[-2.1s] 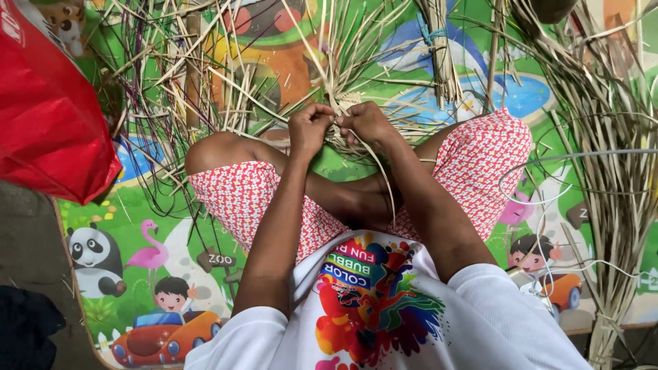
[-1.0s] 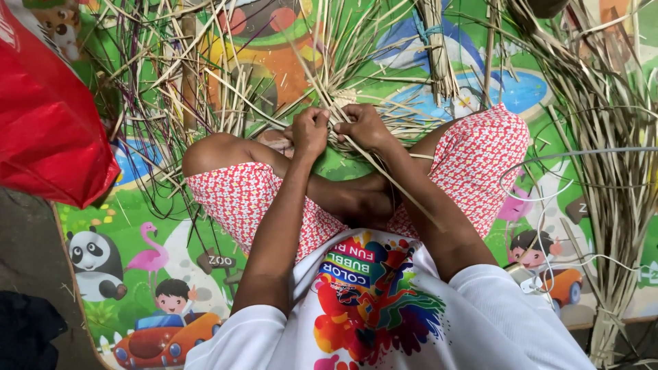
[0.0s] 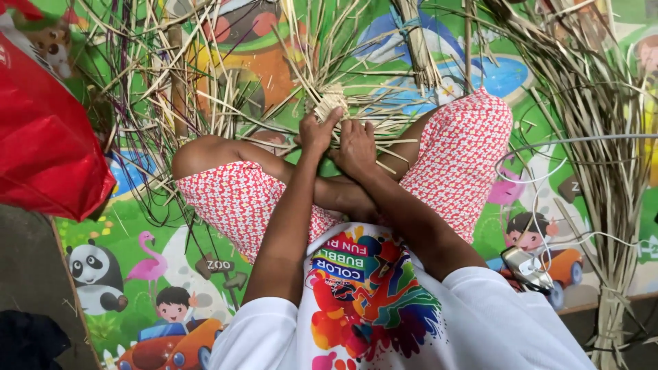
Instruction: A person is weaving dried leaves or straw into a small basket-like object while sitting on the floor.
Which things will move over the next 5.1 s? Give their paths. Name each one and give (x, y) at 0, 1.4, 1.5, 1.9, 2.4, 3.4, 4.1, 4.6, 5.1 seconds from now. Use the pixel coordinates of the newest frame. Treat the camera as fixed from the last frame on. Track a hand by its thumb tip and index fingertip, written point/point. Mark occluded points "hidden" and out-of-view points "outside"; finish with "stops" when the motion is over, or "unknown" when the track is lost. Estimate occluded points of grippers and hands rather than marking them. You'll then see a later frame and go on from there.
partly woven straw basket: (331, 107) (388, 82) hidden hidden hidden (390, 154) (399, 163) (397, 158) (380, 163)
right hand: (331, 151)/(344, 127) (369, 91)/(395, 77) unknown

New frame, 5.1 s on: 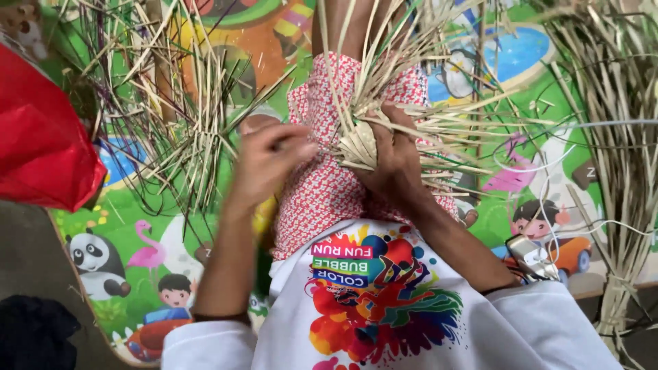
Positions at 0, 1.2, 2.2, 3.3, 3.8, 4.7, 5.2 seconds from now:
partly woven straw basket: (361, 141) (374, 131) (391, 108) (364, 121) (364, 118) (371, 119) (379, 107)
left hand: (316, 155)/(311, 139) (370, 122)/(369, 115) (375, 102)/(371, 118) (343, 119)/(342, 112) (344, 122)/(345, 117) (353, 124)/(360, 121) (349, 119)/(354, 120)
right hand: (341, 153)/(366, 113) (383, 90)/(385, 109) (318, 200)/(331, 150) (334, 140)/(372, 86) (362, 131)/(376, 82) (357, 120)/(360, 104) (364, 141)/(365, 147)

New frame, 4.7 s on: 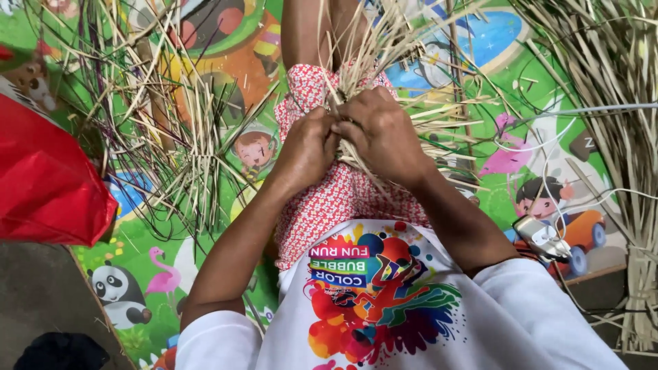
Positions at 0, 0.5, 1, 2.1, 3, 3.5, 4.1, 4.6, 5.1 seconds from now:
partly woven straw basket: (350, 125) (356, 114) (358, 119) (351, 113) (366, 130) (351, 118) (346, 112) (342, 118) (338, 119)
left hand: (334, 133)/(341, 129) (330, 129)/(335, 129) (343, 129)/(347, 130) (331, 122)/(330, 127) (349, 124)/(348, 128) (336, 115)/(332, 132) (340, 110)/(331, 128) (316, 133)/(323, 121) (320, 120)/(323, 124)
right hand: (334, 128)/(336, 113) (346, 147)/(349, 152) (350, 122)/(351, 131) (352, 144)/(346, 144) (340, 99)/(345, 117) (348, 123)/(360, 129) (338, 126)/(349, 119) (332, 132)/(343, 127) (330, 134)/(343, 126)

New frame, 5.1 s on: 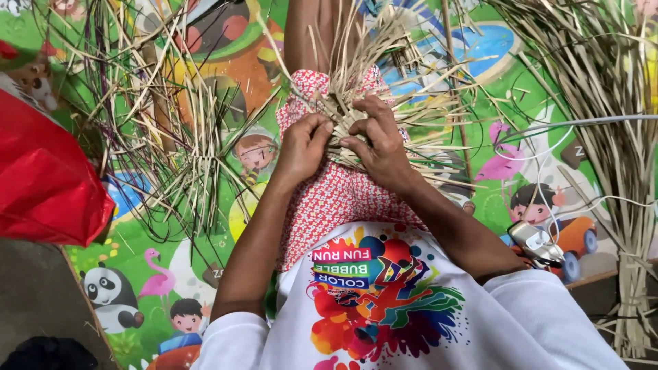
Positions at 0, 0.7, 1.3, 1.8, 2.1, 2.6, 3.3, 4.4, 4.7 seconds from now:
partly woven straw basket: (347, 125) (348, 125) (349, 123) (352, 125) (351, 124) (353, 125) (363, 130) stops
left hand: (329, 126)/(332, 130) (344, 122)/(341, 123) (337, 124)/(332, 118) (331, 126)/(333, 117) (336, 128)/(337, 127) (345, 127)/(341, 134) (352, 129)/(343, 141) stops
right hand: (340, 139)/(352, 132) (342, 141)/(343, 125) (339, 139)/(336, 111) (353, 134)/(343, 139) (357, 138)/(344, 146) (358, 151)/(343, 153) (352, 110)/(364, 119) (351, 103)/(359, 108) (351, 111)/(352, 117)

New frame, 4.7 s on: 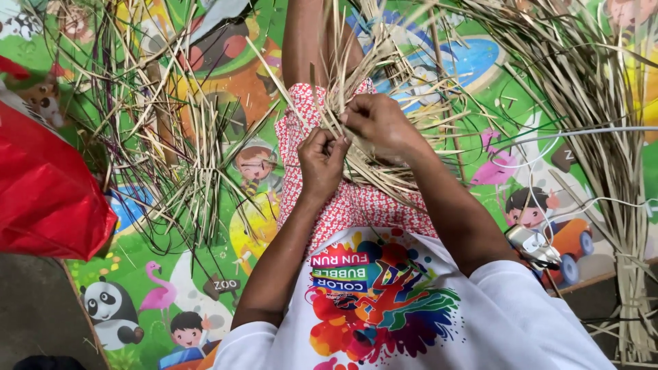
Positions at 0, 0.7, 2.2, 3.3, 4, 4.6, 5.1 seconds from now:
partly woven straw basket: (359, 136) (347, 123) (342, 122) (343, 125) (345, 142) (350, 143) (334, 130)
left hand: (348, 136)/(341, 147) (333, 123)/(333, 143) (322, 139)/(321, 138) (324, 136)/(326, 132) (334, 140)/(335, 140) (335, 148)/(334, 152) (319, 141)/(320, 147)
right hand: (346, 120)/(348, 125) (322, 162)/(337, 142) (333, 169)/(342, 124) (336, 159)/(336, 160) (334, 129)/(340, 141) (324, 126)/(331, 124) (334, 171)/(333, 169)

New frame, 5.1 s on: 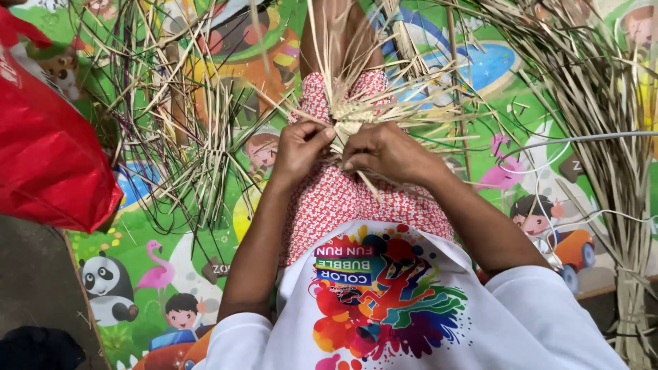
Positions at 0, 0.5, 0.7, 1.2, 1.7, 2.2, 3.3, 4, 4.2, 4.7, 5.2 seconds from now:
partly woven straw basket: (351, 123) (355, 121) (355, 121) (361, 123) (366, 133) (365, 125) (357, 118) stops
left hand: (334, 133)/(334, 139) (340, 132)/(340, 139) (340, 131)/(341, 138) (347, 133)/(345, 140) (352, 138)/(349, 148) (350, 131)/(346, 141) (349, 122)/(342, 134) (328, 141)/(330, 137) (329, 125)/(324, 129) (336, 130)/(332, 126) (327, 135)/(340, 136)
right hand: (347, 164)/(346, 162) (361, 146)/(370, 147) (359, 142)/(372, 141) (363, 145)/(369, 153) (356, 110)/(365, 116) (362, 152)/(370, 158) (350, 139)/(350, 145) (351, 142)/(351, 146) (349, 143)/(349, 147) (351, 142)/(351, 146) (356, 141)/(348, 142)

